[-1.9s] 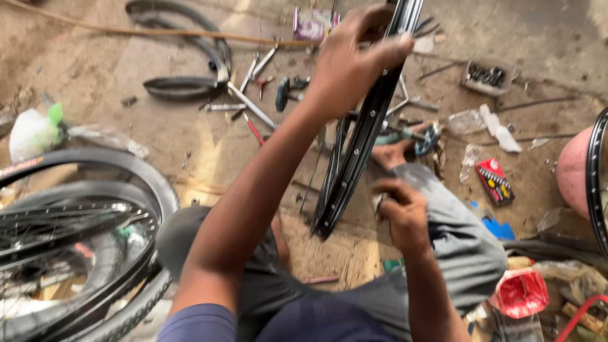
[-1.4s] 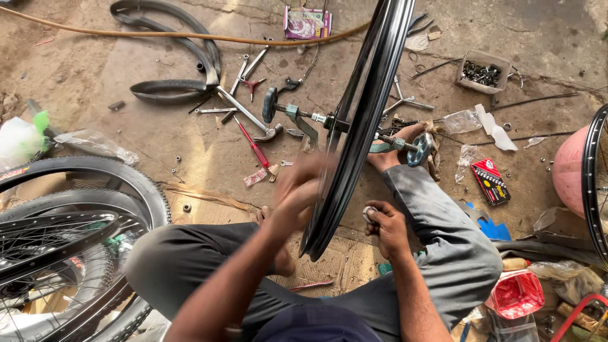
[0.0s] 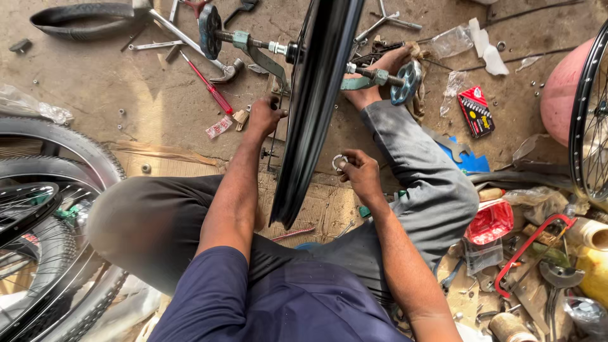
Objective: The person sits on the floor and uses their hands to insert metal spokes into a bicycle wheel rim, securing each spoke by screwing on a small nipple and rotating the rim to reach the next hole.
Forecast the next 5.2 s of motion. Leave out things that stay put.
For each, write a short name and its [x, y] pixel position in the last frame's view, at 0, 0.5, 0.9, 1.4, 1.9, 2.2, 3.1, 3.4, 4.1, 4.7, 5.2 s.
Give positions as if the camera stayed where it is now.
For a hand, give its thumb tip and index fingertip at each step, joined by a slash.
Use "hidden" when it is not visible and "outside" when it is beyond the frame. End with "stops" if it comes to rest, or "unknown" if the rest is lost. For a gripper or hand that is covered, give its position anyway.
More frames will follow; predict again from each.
left hand: [286, 113]/[276, 100] [289, 115]/[278, 102] [289, 114]/[279, 104] [288, 112]/[281, 104] [290, 113]/[282, 103] [289, 112]/[282, 105] [291, 114]/[283, 104] [291, 114]/[283, 103] [291, 115]/[283, 106] stops
right hand: [341, 162]/[340, 154] [337, 166]/[337, 158] [342, 169]/[335, 151] [344, 157]/[338, 151] [338, 164]/[334, 156] [334, 169]/[329, 164] [293, 209]/[298, 215] [290, 212]/[298, 213] [295, 209]/[300, 213] [296, 210]/[302, 215] [297, 210]/[307, 220]

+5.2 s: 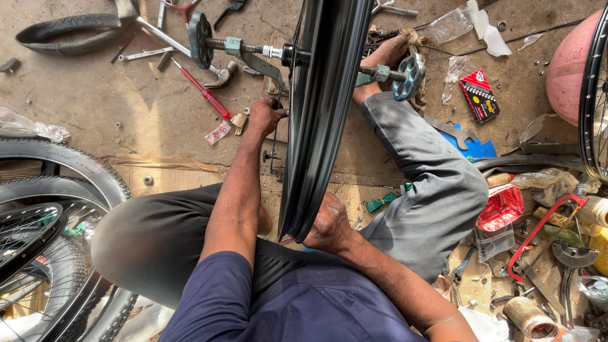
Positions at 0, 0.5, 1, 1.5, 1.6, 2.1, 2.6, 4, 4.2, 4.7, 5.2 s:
black spoked bicycle wheel: [323, 95] [323, 95] [323, 95] [310, 95] [312, 95] [301, 96] [313, 96] [270, 80] [288, 78] [295, 55] [324, 59]
small round metal spoke wrench: hidden hidden hidden [310, 225] [314, 222] [317, 222] [319, 222] [340, 156] [341, 141] [331, 112] hidden
left hand: [288, 113]/[282, 109] [289, 113]/[282, 106] [285, 111]/[279, 103] [280, 109]/[277, 103] [281, 109]/[277, 104] [273, 104]/[272, 107] [285, 104]/[281, 99] [261, 197]/[267, 175] [317, 173]/[316, 137] [321, 147]/[319, 107] [316, 156]/[322, 104]
right hand: [300, 214]/[310, 224] [300, 212]/[309, 221] [290, 237]/[294, 228] [284, 248]/[295, 234] [292, 247]/[300, 233] [295, 220]/[295, 213] [294, 254]/[299, 234] [346, 170]/[350, 151] [340, 156]/[355, 149] [322, 115]/[332, 97] [322, 138]/[350, 110]

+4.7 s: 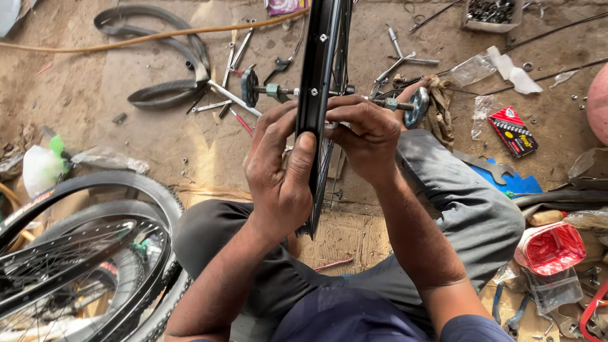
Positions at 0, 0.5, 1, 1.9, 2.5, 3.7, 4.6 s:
black spoked bicycle wheel: [318, 100] [324, 100] [325, 102] [339, 99] [327, 104] stops
small round metal spoke wrench: [330, 125] hidden hidden hidden [347, 119] hidden hidden
left hand: [307, 134]/[307, 110] [296, 129]/[302, 102] [309, 132]/[309, 104] [321, 171]/[317, 135] [300, 161]/[312, 139] [314, 175]/[303, 138] [315, 169]/[308, 136]
right hand: [324, 129]/[329, 115] [316, 137]/[334, 116] [335, 156]/[336, 140] [320, 79]/[328, 60] [342, 99]/[343, 73] [333, 144]/[341, 135] [315, 146]/[330, 142]

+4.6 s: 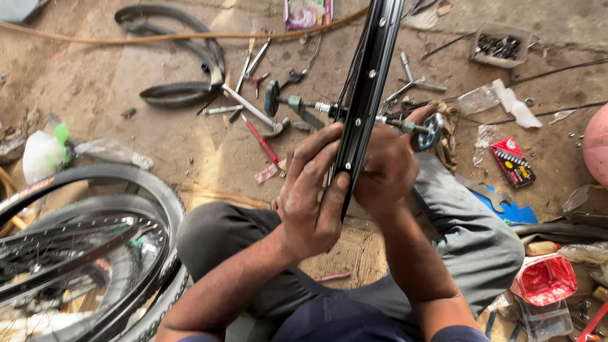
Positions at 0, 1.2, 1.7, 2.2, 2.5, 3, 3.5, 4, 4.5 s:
left hand: [342, 172]/[341, 140] [343, 171]/[341, 144] [337, 168]/[335, 140] [345, 175]/[341, 149] [347, 173]/[342, 146] [344, 171]/[340, 144] [338, 170]/[336, 142] [366, 86]/[356, 29] [367, 42]/[380, 15]
right hand: [341, 151]/[357, 149] [351, 179]/[352, 150] [344, 149]/[349, 137] [358, 187]/[340, 157] [353, 176]/[353, 154] [337, 173]/[351, 145] [326, 161]/[346, 159] [349, 159]/[362, 151] [364, 155]/[357, 125]

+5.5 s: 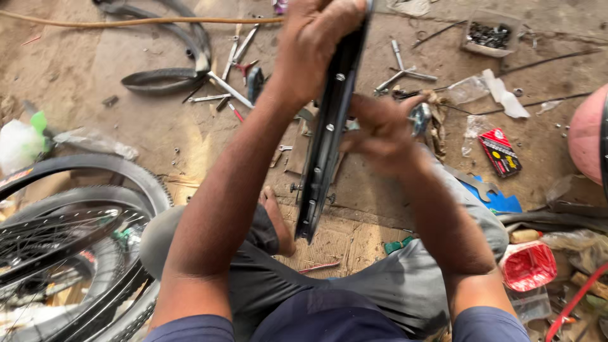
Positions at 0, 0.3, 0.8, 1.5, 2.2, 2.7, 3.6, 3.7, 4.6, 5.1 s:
small round metal spoke wrench: hidden hidden [351, 142] [346, 154] [370, 172] [383, 166] hidden hidden hidden hidden
left hand: outside/[353, 23] [361, 12]/outside [359, 24]/outside [357, 30]/outside [276, 186]/[277, 187] [253, 182]/[247, 167] [252, 175]/[249, 165] [254, 174]/[250, 165] [278, 202]/[283, 189] [292, 236]/[298, 218]
right hand: [350, 144]/[335, 111] [349, 145]/[336, 116] [331, 134]/[341, 126] [349, 158]/[340, 158] [376, 165]/[373, 160] [382, 163]/[379, 152] [351, 178]/[350, 174] [348, 170]/[349, 169] [345, 153]/[345, 162] [344, 156]/[344, 164]

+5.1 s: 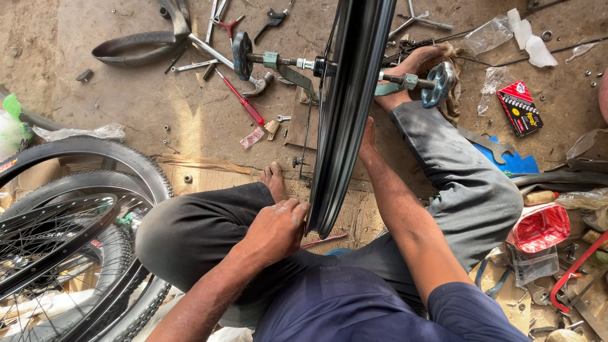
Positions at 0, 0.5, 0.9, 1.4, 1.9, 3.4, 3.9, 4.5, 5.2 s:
left hand: [298, 222]/[304, 203] [304, 230]/[304, 216] [303, 231]/[303, 215] [305, 229]/[304, 214] [306, 226]/[305, 212] [304, 230]/[303, 212] [311, 236]/[308, 226] [325, 224]/[319, 202] [309, 226]/[310, 209]

